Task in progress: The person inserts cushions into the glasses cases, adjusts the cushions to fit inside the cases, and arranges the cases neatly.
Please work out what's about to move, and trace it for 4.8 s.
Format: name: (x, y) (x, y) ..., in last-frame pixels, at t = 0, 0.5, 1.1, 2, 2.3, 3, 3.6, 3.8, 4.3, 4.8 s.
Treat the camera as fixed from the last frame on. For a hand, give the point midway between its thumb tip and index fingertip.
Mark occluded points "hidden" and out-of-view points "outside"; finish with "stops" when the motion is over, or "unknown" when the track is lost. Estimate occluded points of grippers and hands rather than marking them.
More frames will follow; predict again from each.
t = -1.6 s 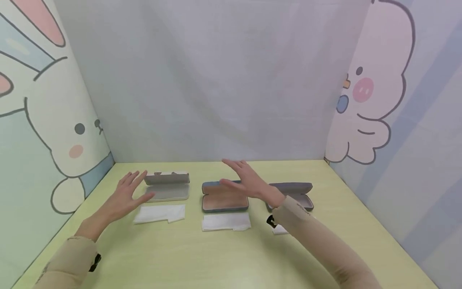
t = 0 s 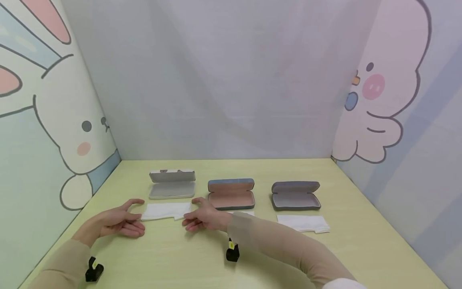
white folded cloth cushion: (167, 211) (167, 211) (167, 211) (168, 211) (168, 211) (164, 196) (168, 187) stops
left hand: (138, 211) (141, 210) (145, 209) (148, 211) (148, 212) (148, 199) (151, 187) (152, 188) (152, 191) (147, 186)
right hand: (185, 211) (184, 211) (183, 210) (183, 211) (183, 210) (182, 197) (184, 188) (185, 190) (194, 186) (187, 182)

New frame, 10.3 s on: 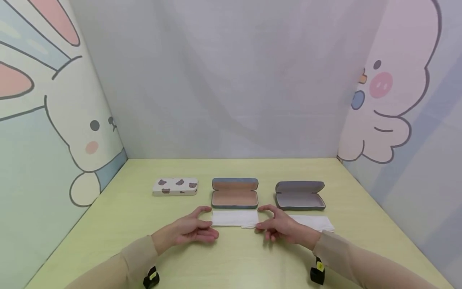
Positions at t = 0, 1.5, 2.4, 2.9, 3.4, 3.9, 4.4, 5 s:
white folded cloth cushion: (235, 218) (235, 218) (235, 217) (235, 196) stops
left hand: (210, 218) (215, 218) (216, 221) (217, 199) (217, 200) (210, 198) (214, 197) (216, 197)
right hand: (258, 221) (254, 220) (253, 220) (254, 198) (252, 199) (256, 198) (253, 197) (252, 197)

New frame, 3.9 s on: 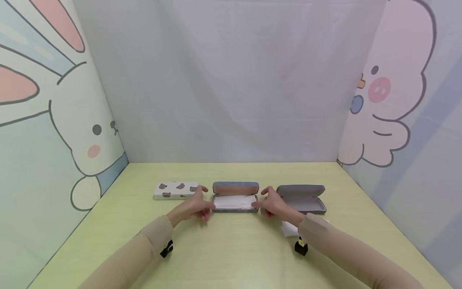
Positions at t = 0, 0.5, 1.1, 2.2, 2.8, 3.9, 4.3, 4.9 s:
left hand: (211, 202) (215, 200) (216, 200) (220, 203) (221, 205) (267, 217) (284, 224) (286, 225)
right hand: (256, 201) (254, 200) (252, 200) (251, 205) (250, 204) (302, 202) (334, 224) (336, 229)

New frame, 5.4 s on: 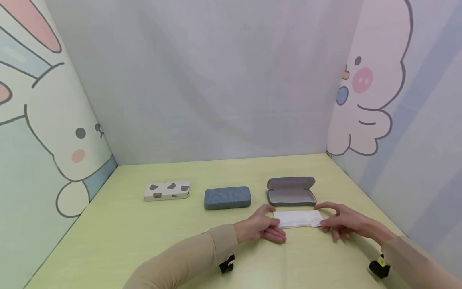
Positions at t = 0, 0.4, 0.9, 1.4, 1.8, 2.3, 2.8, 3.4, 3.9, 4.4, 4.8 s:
white folded cloth cushion: (298, 218) (298, 218) (299, 219) (300, 218) (296, 205) (291, 195) stops
left hand: (280, 219) (281, 218) (282, 222) (282, 224) (278, 209) (276, 197) (276, 198) (273, 194) (279, 196) stops
right hand: (322, 219) (321, 218) (321, 220) (322, 223) (320, 209) (313, 198) (311, 199) (311, 193) (308, 196) stops

